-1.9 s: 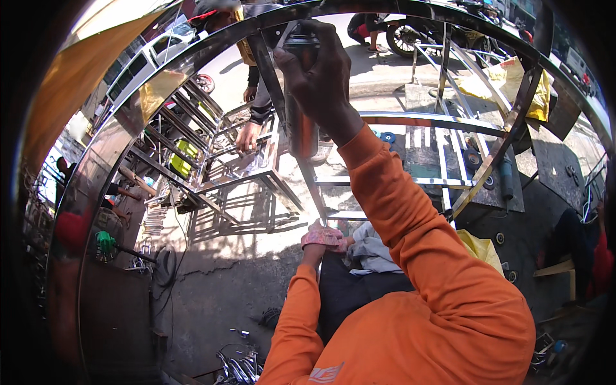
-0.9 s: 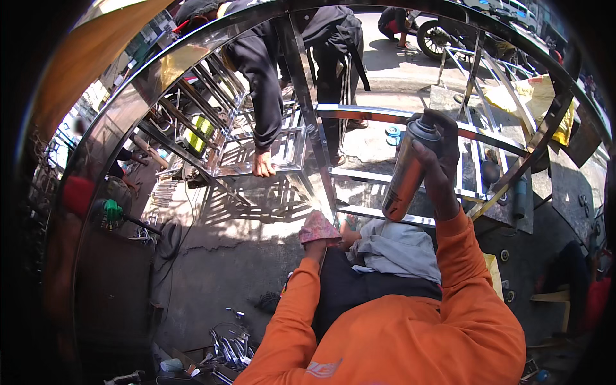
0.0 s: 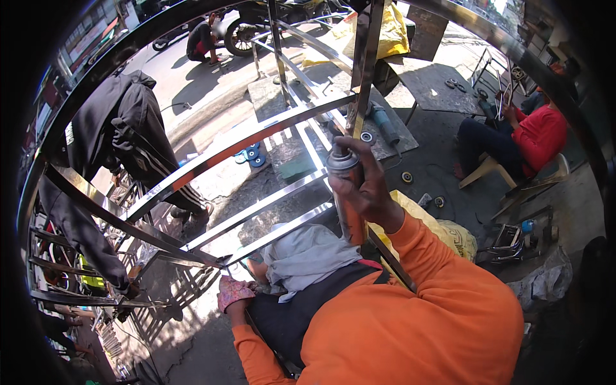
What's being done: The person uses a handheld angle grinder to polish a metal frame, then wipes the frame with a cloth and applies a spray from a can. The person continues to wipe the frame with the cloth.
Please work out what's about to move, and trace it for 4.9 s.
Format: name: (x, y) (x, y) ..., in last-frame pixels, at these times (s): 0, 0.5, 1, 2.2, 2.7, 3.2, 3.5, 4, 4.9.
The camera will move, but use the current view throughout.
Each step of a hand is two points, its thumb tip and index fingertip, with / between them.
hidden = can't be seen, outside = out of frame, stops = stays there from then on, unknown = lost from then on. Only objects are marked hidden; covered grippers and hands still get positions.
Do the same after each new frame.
silver spray can: (347, 193) (374, 53) (371, 54) (361, 214) (350, 207) (352, 206) (360, 209) (384, 141) hidden
left hand: (250, 287)/(238, 285) (245, 281)/(243, 277) (245, 279)/(242, 276) (242, 280)/(243, 275) (244, 285)/(244, 280) (246, 287)/(247, 277) (244, 284)/(244, 276) (232, 283)/(234, 283) (241, 281)/(236, 284)
right hand: (334, 181)/(339, 144) (353, 37)/(360, 5) (363, 31)/outside (356, 213)/(351, 198) (344, 208)/(342, 193) (347, 207)/(344, 193) (353, 212)/(349, 196) (380, 122)/(395, 113) (377, 120)/(390, 111)

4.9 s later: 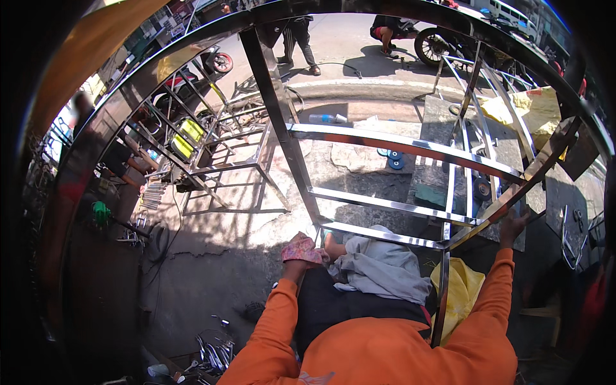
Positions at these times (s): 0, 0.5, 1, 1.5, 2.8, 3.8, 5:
pink patterned cloth: (302, 250) (307, 250) (303, 247) (217, 258) (285, 157) (299, 191) (278, 147)
left hand: (316, 245)/(309, 243) (322, 248)/(312, 240) (321, 244)/(308, 231) (228, 232)/(211, 219) (291, 132)/(270, 112) (294, 168)/(289, 161) (292, 120)/(290, 120)
right hand: (512, 205)/(524, 205) (485, 216)/(499, 212) (461, 217)/(483, 209) (367, 255)/(367, 252) (457, 134)/(463, 129) (411, 212)/(413, 209) (373, 246)/(374, 251)

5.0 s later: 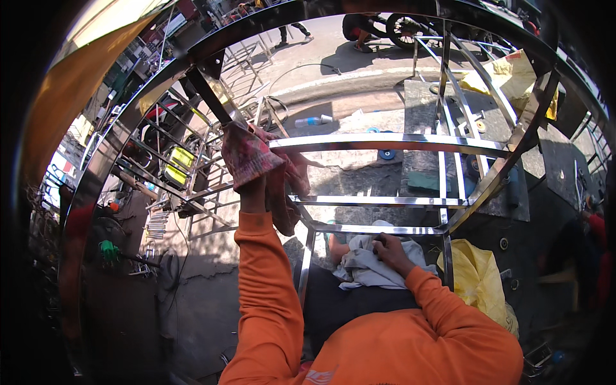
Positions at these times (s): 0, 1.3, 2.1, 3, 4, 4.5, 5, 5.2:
pink patterned cloth: (258, 164) (260, 170) (259, 170) (261, 168) (256, 165) (298, 222) (307, 229) (310, 228)
left hand: (266, 136)/(264, 136) (251, 133)/(248, 133) (251, 134)/(250, 134) (255, 135)/(249, 127) (242, 131)/(244, 128) (307, 211)/(301, 208) (315, 221)/(309, 218) (317, 220)/(311, 217)

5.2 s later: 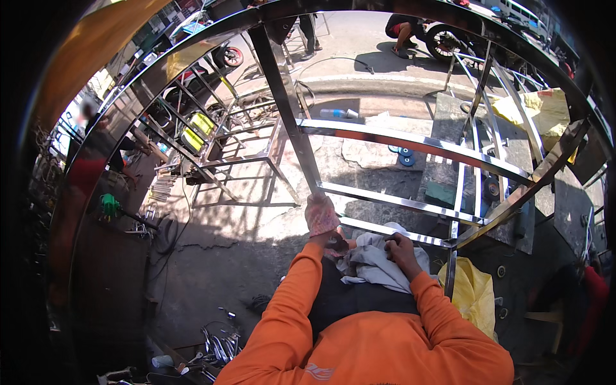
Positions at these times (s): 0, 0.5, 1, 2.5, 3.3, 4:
pink patterned cloth: (322, 217) (321, 220) (323, 221) (311, 163) (317, 163) (322, 164)
left hand: (331, 210)/(325, 206) (331, 212)/(326, 206) (332, 210)/(325, 202) (307, 121)/(305, 111) (317, 128)/(322, 123) (321, 134)/(323, 127)

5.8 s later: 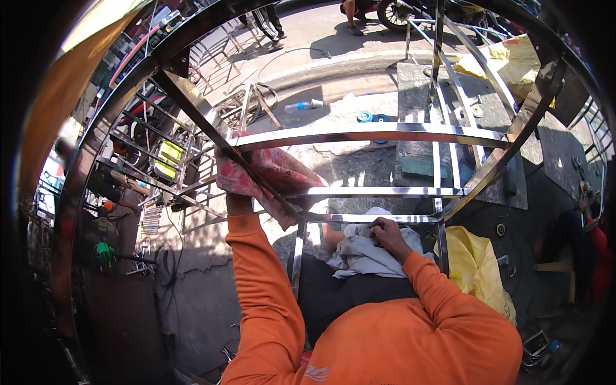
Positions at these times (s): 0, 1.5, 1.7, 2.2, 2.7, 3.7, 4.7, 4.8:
pink patterned cloth: (262, 177) (266, 179) (267, 179) (269, 181) (273, 182) (278, 187) (276, 191) (256, 182)
left hand: (233, 137)/(239, 138) (240, 144)/(247, 145) (240, 147)/(248, 146) (236, 150)/(247, 147) (245, 155)/(253, 152) (260, 162)/(263, 159) (253, 164)/(259, 161) (239, 155)/(245, 153)

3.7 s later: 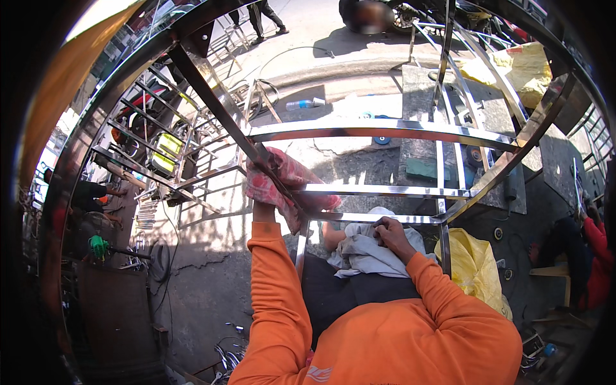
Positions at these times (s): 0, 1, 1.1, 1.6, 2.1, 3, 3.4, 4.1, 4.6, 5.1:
pink patterned cloth: (281, 183) (281, 187) (262, 177) (272, 175) (268, 178) (286, 193) (267, 174) stops
left hand: (264, 157)/(267, 154) (258, 158)/(264, 156) (245, 148)/(251, 146) (260, 153)/(268, 151) (250, 138)/(262, 136) (261, 158)/(271, 156) (265, 142)/(258, 140) (288, 163)/(268, 150) (277, 156)/(253, 148) (266, 151)/(249, 143)
right hand: (378, 228)/(374, 229) (377, 227)/(373, 229) (378, 227)/(373, 228) (379, 227)/(373, 228) (378, 226)/(374, 227) (387, 219)/(386, 214) (360, 221)/(365, 214) stops

